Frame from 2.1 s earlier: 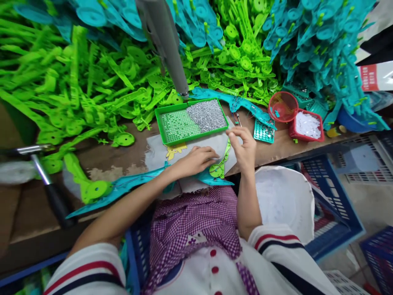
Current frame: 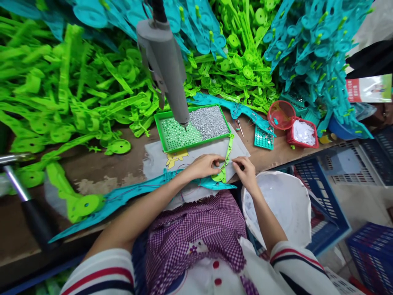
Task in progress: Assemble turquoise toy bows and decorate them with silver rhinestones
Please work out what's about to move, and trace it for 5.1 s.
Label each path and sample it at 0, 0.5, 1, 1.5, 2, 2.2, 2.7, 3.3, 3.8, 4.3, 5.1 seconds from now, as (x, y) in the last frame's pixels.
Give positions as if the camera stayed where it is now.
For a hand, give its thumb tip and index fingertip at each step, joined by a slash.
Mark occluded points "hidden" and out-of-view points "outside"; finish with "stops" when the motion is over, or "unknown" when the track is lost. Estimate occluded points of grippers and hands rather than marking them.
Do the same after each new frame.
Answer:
clear plastic strip: hidden hidden hidden hidden hidden hidden hidden hidden (235, 88) (252, 136) (231, 164)
thin black string: (228, 163) (228, 160) (226, 160) (224, 160) (222, 160) (226, 148) hidden hidden hidden hidden hidden
right hand: (233, 163)/(230, 161) (232, 154)/(232, 155) (187, 145)/(187, 146) (196, 152)/(191, 151) (218, 149)/(215, 147) (233, 125)/(231, 122) (212, 81)/(212, 81) (211, 83)/(212, 82) (263, 92)/(268, 94) (244, 144)/(245, 142) (226, 161)/(234, 149)

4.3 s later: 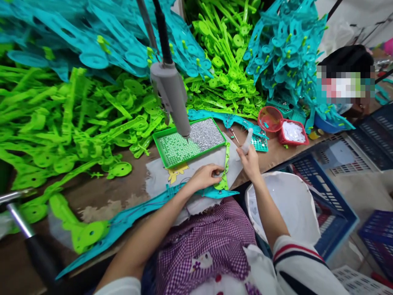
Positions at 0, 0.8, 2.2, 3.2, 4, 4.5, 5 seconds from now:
clear plastic strip: (247, 142) (231, 170) (231, 170) (232, 162) stops
green bow limb half: hidden hidden hidden (222, 113) (209, 126) (214, 131) (206, 135)
right hand: (241, 149)/(241, 148) (226, 168)/(233, 156) (230, 150)/(227, 145) (229, 116)/(229, 110) (228, 134)/(224, 127) (232, 139)/(229, 134) (222, 117)/(222, 110)

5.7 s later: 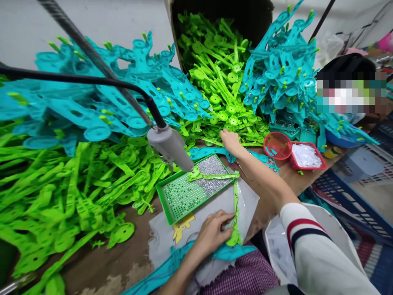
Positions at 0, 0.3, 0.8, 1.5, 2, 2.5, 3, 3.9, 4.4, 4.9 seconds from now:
green bow limb half: hidden (212, 141) (263, 218) (229, 197) (229, 196) (230, 197) (235, 202) (239, 212) (236, 216) (238, 212)
left hand: (230, 229)/(236, 215) (230, 229)/(236, 216) (235, 245)/(231, 215) (224, 233)/(211, 220) (223, 227)/(213, 214) (223, 226)/(213, 214) (228, 235)/(216, 219) (242, 246)/(232, 230) (232, 246)/(229, 230) (240, 227)/(236, 216)
right hand: (224, 135)/(221, 135) (223, 145)/(216, 140) (236, 240)/(227, 234) (244, 189)/(243, 184) (240, 188)/(241, 182) (240, 185)/(238, 181) (243, 185)/(240, 178) (239, 190)/(234, 183) stops

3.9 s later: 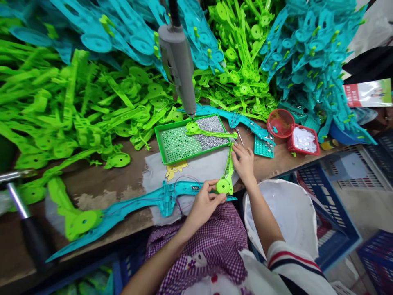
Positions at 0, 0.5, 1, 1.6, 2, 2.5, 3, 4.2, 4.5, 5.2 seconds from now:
left hand: (225, 193)/(219, 182) (217, 189)/(217, 179) (226, 181)/(225, 174) (228, 181)/(225, 171) (226, 184)/(224, 176) (222, 179)/(219, 181) (210, 193)/(211, 189) (208, 191)/(208, 193) (214, 193)/(215, 180) (227, 190)/(226, 172)

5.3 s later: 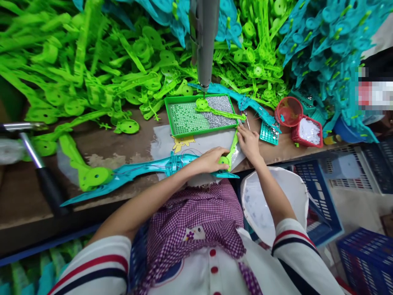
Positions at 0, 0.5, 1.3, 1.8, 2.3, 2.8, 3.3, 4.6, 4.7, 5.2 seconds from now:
gray electric screwdriver: (205, 39) (205, 39) (211, 79) (211, 83) (243, 73) (270, 97) (261, 94) (217, 84) (226, 81) (275, 123)
left hand: (229, 165)/(230, 154) (226, 160)/(224, 160) stops
right hand: (239, 133)/(236, 128) (240, 134)/(236, 129) (197, 80)/(197, 91) (199, 86)/(199, 96) (235, 78)/(222, 83) (261, 93)/(254, 99) (252, 95)/(248, 103) (208, 86)/(205, 92) (219, 82)/(212, 89) (270, 127)/(252, 126)

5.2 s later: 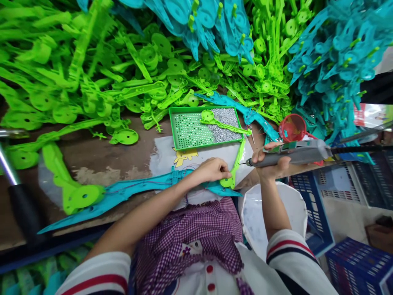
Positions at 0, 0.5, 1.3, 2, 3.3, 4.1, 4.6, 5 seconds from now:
gray electric screwdriver: (294, 154) (281, 151) (230, 109) (227, 110) (293, 190) (293, 185) (300, 198) (276, 184)
green bow limb half: (235, 167) (235, 167) (231, 175) (231, 176) (236, 167) stops
left hand: (230, 175)/(226, 176) (230, 176)/(227, 176) (230, 176)/(226, 176) (230, 176)/(226, 176) (231, 176)/(228, 175) (232, 181)/(233, 182) (232, 182)/(236, 172) (232, 181)/(232, 171)
right hand: (288, 159)/(265, 149) (272, 154)/(258, 150) (215, 111)/(209, 112) (214, 111)/(209, 114) (274, 194)/(257, 174) (277, 193)/(257, 166) (283, 201)/(265, 179) (263, 192)/(248, 175)

